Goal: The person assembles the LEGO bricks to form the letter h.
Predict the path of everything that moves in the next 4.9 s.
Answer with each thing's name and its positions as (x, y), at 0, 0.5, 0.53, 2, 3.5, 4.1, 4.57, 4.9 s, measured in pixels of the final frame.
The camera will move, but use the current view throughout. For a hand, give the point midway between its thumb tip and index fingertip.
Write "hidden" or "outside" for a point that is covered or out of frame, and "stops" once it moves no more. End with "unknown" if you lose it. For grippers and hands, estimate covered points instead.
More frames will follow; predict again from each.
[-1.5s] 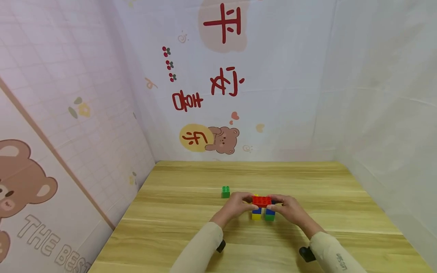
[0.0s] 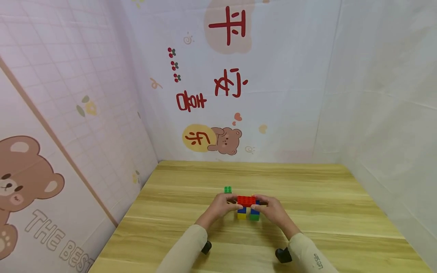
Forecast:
left hand: (243, 205) (243, 206) (242, 206) (220, 187) (226, 193) (224, 189) (225, 188) (227, 187)

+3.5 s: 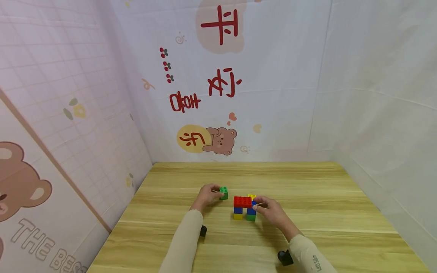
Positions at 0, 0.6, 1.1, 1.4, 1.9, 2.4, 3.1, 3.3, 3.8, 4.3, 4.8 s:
green square LEGO brick: (223, 193) (221, 189) (222, 188) (225, 187) (231, 190) (235, 192) (238, 194) stops
left hand: (222, 193) (220, 190) (221, 188) (223, 187) (229, 190) (234, 192) (238, 194) stops

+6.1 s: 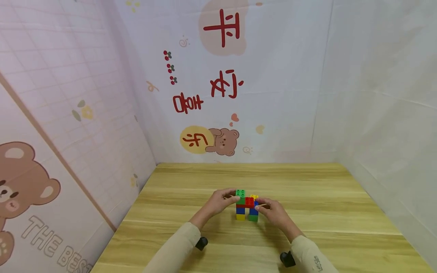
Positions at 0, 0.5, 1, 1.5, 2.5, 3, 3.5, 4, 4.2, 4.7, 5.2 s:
yellow square LEGO brick: (255, 197) (255, 197) (255, 197) (255, 197) (254, 195) (251, 195) (241, 190) (235, 188) (234, 186) (231, 183) (233, 181)
left hand: (239, 196) (232, 191) (232, 192) (240, 191) (249, 198) (248, 198) (240, 193) (234, 188) (233, 186) (229, 182) (231, 181)

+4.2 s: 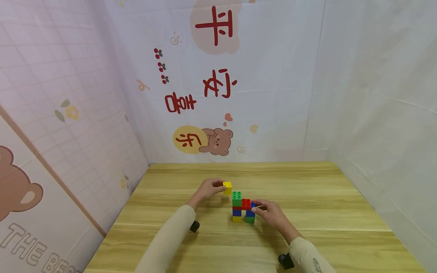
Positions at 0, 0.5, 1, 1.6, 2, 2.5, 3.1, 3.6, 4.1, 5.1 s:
yellow square LEGO brick: (227, 187) (224, 184) (226, 183) (231, 185) (234, 189) (235, 192) stops
left hand: (227, 187) (222, 183) (224, 182) (229, 184) (233, 188) (234, 191) (235, 191) (237, 191) (237, 190) (234, 199)

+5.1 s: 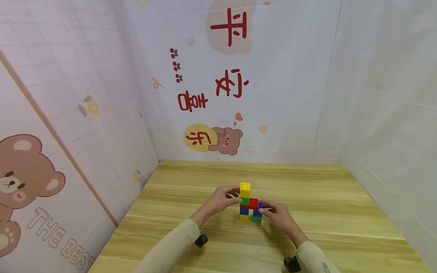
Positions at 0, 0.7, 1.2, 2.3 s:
left hand: (243, 196) (242, 205) stops

